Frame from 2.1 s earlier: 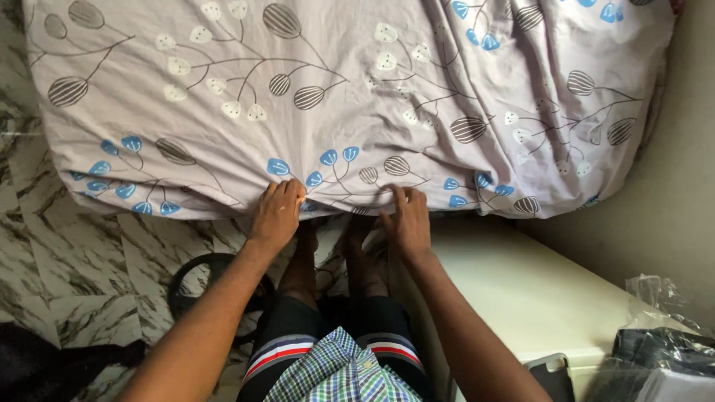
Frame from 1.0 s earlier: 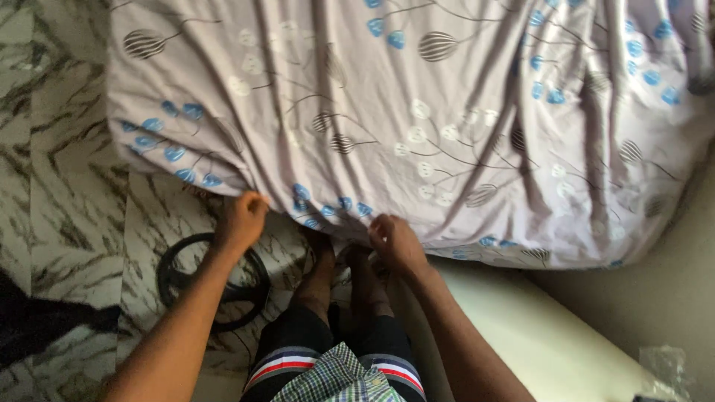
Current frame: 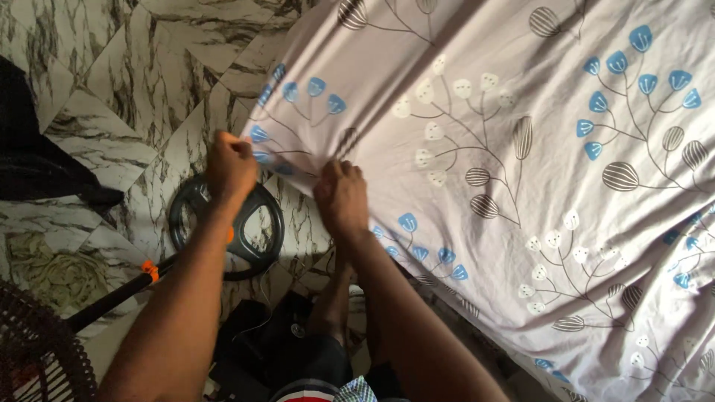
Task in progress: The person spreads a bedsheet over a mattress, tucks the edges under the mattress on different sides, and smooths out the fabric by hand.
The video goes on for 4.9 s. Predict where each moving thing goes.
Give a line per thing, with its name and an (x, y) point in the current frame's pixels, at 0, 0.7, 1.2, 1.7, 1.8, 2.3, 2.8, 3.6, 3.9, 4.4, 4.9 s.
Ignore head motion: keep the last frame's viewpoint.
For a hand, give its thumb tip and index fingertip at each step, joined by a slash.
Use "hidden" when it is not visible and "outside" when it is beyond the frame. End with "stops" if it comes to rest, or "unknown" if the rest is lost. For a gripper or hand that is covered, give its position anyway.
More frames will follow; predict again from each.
lilac floral bedsheet: (508, 162) (500, 122) (515, 169) (546, 244) (544, 264) (589, 252) (587, 217) (658, 234) (642, 222) (631, 211) (612, 172)
left hand: (246, 143)/(239, 145) (246, 54)/(236, 41) (301, 51)/(297, 37) (303, 62)/(308, 58) (302, 67)/(305, 57) (491, 164)/(516, 149) outside outside outside/(621, 399) outside outside/(676, 401)
right hand: (324, 187)/(324, 176) (385, 132)/(387, 124) (359, 150)/(377, 128) (400, 183)/(400, 171) (392, 192)/(397, 186) (569, 362)/(577, 354) outside outside outside outside outside

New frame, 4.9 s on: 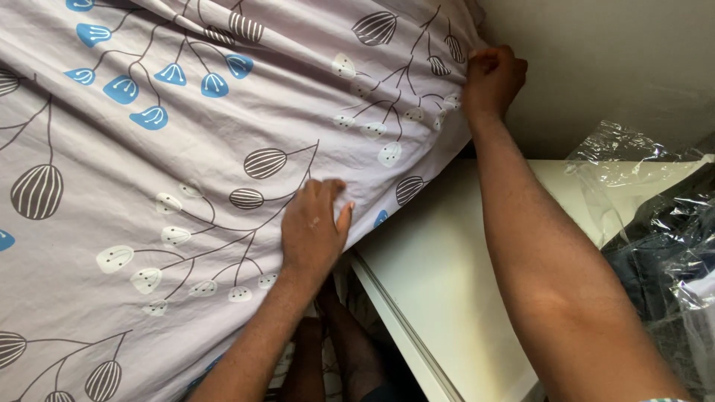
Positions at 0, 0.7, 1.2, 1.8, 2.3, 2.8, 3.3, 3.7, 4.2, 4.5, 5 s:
lilac floral bedsheet: (201, 162) (203, 168) (199, 180) (222, 171) (229, 181) (232, 203) (208, 230) (218, 277) (215, 270) (212, 247) (183, 255)
left hand: (353, 206)/(340, 186) (332, 182)/(319, 180) (326, 174)/(315, 172) (327, 265)/(322, 249) (338, 267)/(333, 266) (275, 329)/(283, 323) (180, 344)/(198, 346) (189, 396)/(205, 394) (161, 386)/(174, 389) (155, 376)/(163, 382) outside
right hand: (475, 54)/(483, 58) (463, 122)/(455, 129) (440, 166)/(443, 169) (453, 177)/(446, 190) (430, 203)/(430, 205) (404, 232)/(396, 243) (267, 303)/(273, 308) (277, 340)/(276, 346) (279, 336)/(281, 347) (274, 326)/(278, 340) (233, 357)/(243, 367)

